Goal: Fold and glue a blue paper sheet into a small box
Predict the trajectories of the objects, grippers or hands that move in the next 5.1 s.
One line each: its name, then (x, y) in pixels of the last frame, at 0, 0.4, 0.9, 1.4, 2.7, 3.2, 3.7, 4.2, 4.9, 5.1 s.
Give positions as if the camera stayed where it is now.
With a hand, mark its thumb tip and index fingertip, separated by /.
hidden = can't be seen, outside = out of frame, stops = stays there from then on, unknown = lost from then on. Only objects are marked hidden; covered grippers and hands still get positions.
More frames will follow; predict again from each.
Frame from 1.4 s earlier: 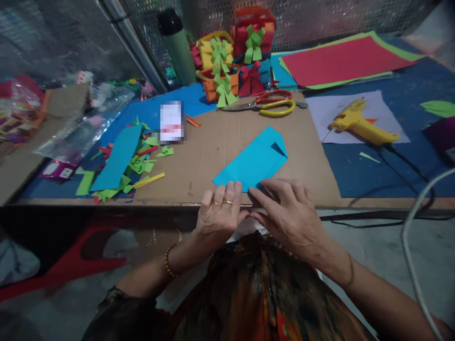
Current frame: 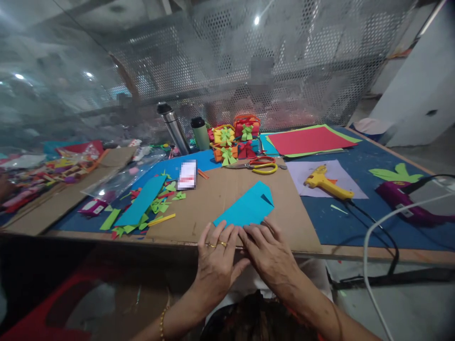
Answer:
left hand: (249, 254)/(239, 230) (250, 260)/(239, 229) (253, 260)/(242, 232) (252, 257)/(245, 232) (254, 250)/(244, 231) (253, 249)/(245, 231) (243, 260)/(230, 221) stops
right hand: (242, 244)/(238, 229) (244, 247)/(238, 229) (252, 251)/(244, 234) (249, 248)/(243, 237) (253, 252)/(250, 232) (265, 221)/(264, 199) (260, 247)/(263, 219) (263, 253)/(264, 216) (266, 258)/(262, 212) (266, 261)/(261, 215)

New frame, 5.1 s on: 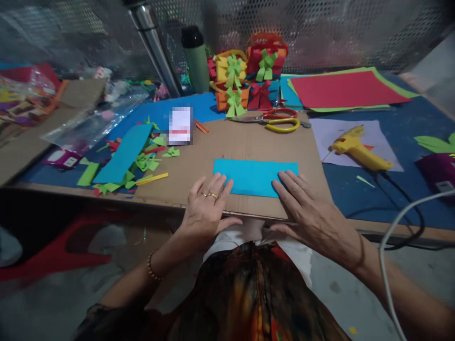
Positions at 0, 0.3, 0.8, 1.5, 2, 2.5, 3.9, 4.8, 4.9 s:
creased blue paper sheet: (255, 178) (256, 177) (256, 179) (255, 178) (258, 178) (257, 182) (263, 184) stops
left hand: (244, 219)/(233, 182) (245, 215)/(233, 183) (246, 223)/(239, 188) (245, 220)/(233, 177) (237, 215)/(232, 172) (226, 186)/(231, 179) (222, 179)/(226, 173) (219, 181)/(212, 179) (216, 176)/(210, 176)
right hand: (268, 227)/(271, 181) (266, 226)/(272, 179) (270, 224)/(269, 188) (266, 223)/(272, 182) (292, 209)/(288, 172) (284, 195)/(280, 186) (234, 207)/(230, 201) (226, 208)/(233, 201) (227, 207)/(233, 201)

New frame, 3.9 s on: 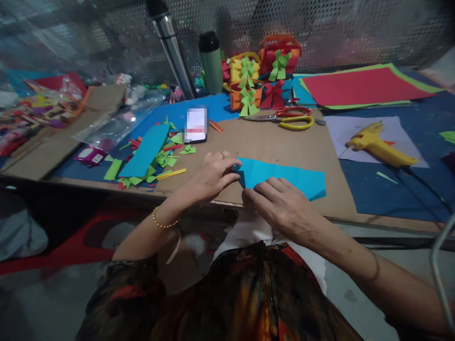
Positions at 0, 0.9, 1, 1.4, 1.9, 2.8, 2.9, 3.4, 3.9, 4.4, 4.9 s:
left hand: (237, 174)/(241, 168) (234, 176)/(227, 174) (231, 171)/(226, 172) (239, 179)/(230, 177) (228, 167)/(223, 166) (236, 186)/(232, 184) (234, 182)/(231, 180) (239, 166)/(237, 167) (262, 203)/(257, 183) (300, 211)/(301, 199) (296, 210)/(300, 200)
right hand: (251, 200)/(246, 195) (243, 201)/(249, 196) (243, 200)/(248, 196) (243, 201)/(250, 194) (244, 202)/(249, 194) (244, 201)/(249, 193) (244, 201)/(248, 192) (243, 199)/(249, 192) (316, 219)/(312, 198) (351, 202)/(338, 194) (297, 201)/(313, 206)

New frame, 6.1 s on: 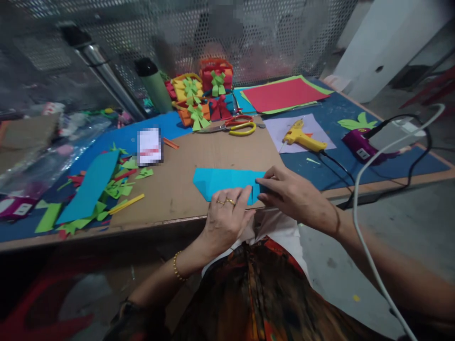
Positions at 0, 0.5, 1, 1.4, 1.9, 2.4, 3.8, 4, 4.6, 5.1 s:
creased blue paper sheet: (227, 184) (236, 187) (252, 191) (212, 171) (215, 173) (217, 158) (225, 141) (217, 140) (227, 146) (233, 190)
left hand: (255, 206)/(250, 188) (247, 205)/(245, 210) (250, 233)/(251, 232) (220, 169)/(202, 150) (200, 179)/(202, 160) (203, 135)/(196, 135) (220, 124)/(204, 123) (193, 121)/(183, 128) (192, 115)/(174, 134) (217, 145)/(209, 145)
right hand: (262, 194)/(258, 189) (284, 195)/(269, 200) (259, 178)/(263, 186) (256, 177)/(260, 185) (216, 155)/(219, 147) (208, 131)/(214, 145) (213, 142)/(238, 141) (222, 122)/(248, 134) (257, 121)/(269, 142) (257, 164)/(257, 159)

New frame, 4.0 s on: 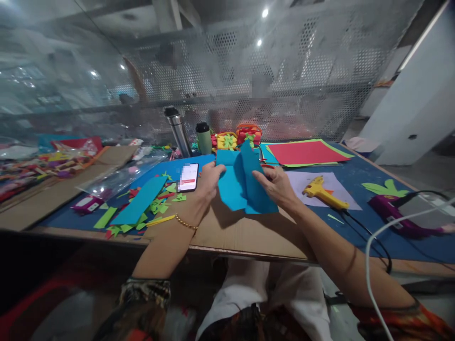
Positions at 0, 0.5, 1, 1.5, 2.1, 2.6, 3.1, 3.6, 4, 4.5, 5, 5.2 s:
creased blue paper sheet: (245, 182) (253, 188) (252, 228) (263, 232) (254, 226) (257, 231) (256, 237) (258, 236) (261, 236) (267, 235) stops
left hand: (229, 165)/(221, 169) (230, 162)/(214, 173) (244, 186)/(238, 185) (254, 248)/(257, 220) (224, 213)/(227, 199) (222, 208)/(218, 194) (220, 210)/(219, 197) (229, 210)/(224, 198) (232, 204)/(228, 209) (231, 225)/(238, 226) (230, 221)/(237, 224) (231, 220)/(234, 225)
right hand: (252, 171)/(271, 182) (280, 174)/(290, 192) (277, 209)/(277, 204) (289, 223)/(290, 202) (256, 216)/(247, 219) (254, 223)/(241, 219) (252, 228)/(235, 220) (250, 229)/(233, 224) (250, 229)/(236, 222) (255, 220)/(252, 224) (250, 216)/(247, 216) (249, 212)/(248, 216)

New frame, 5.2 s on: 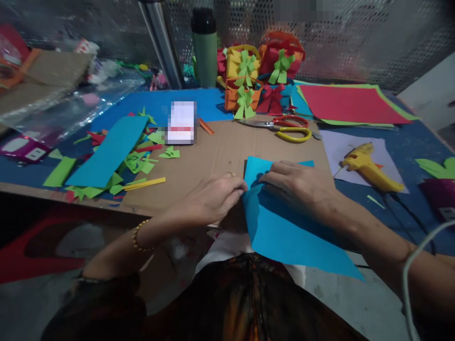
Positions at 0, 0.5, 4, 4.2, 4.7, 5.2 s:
creased blue paper sheet: (291, 218) (293, 217) (268, 220) stops
yellow hot glue gun: (368, 168) (368, 168) (318, 163) (311, 161) (307, 160) (307, 158)
left hand: (241, 192)/(244, 197) (247, 173)/(251, 175) (248, 172)/(237, 177) (248, 170)/(239, 175) (249, 169)/(239, 176) (252, 169)/(240, 178)
right hand: (267, 184)/(262, 186) (262, 178)/(261, 180) (315, 178)/(305, 174) (309, 170)/(302, 173) (301, 170)/(306, 174) (301, 171)/(314, 172)

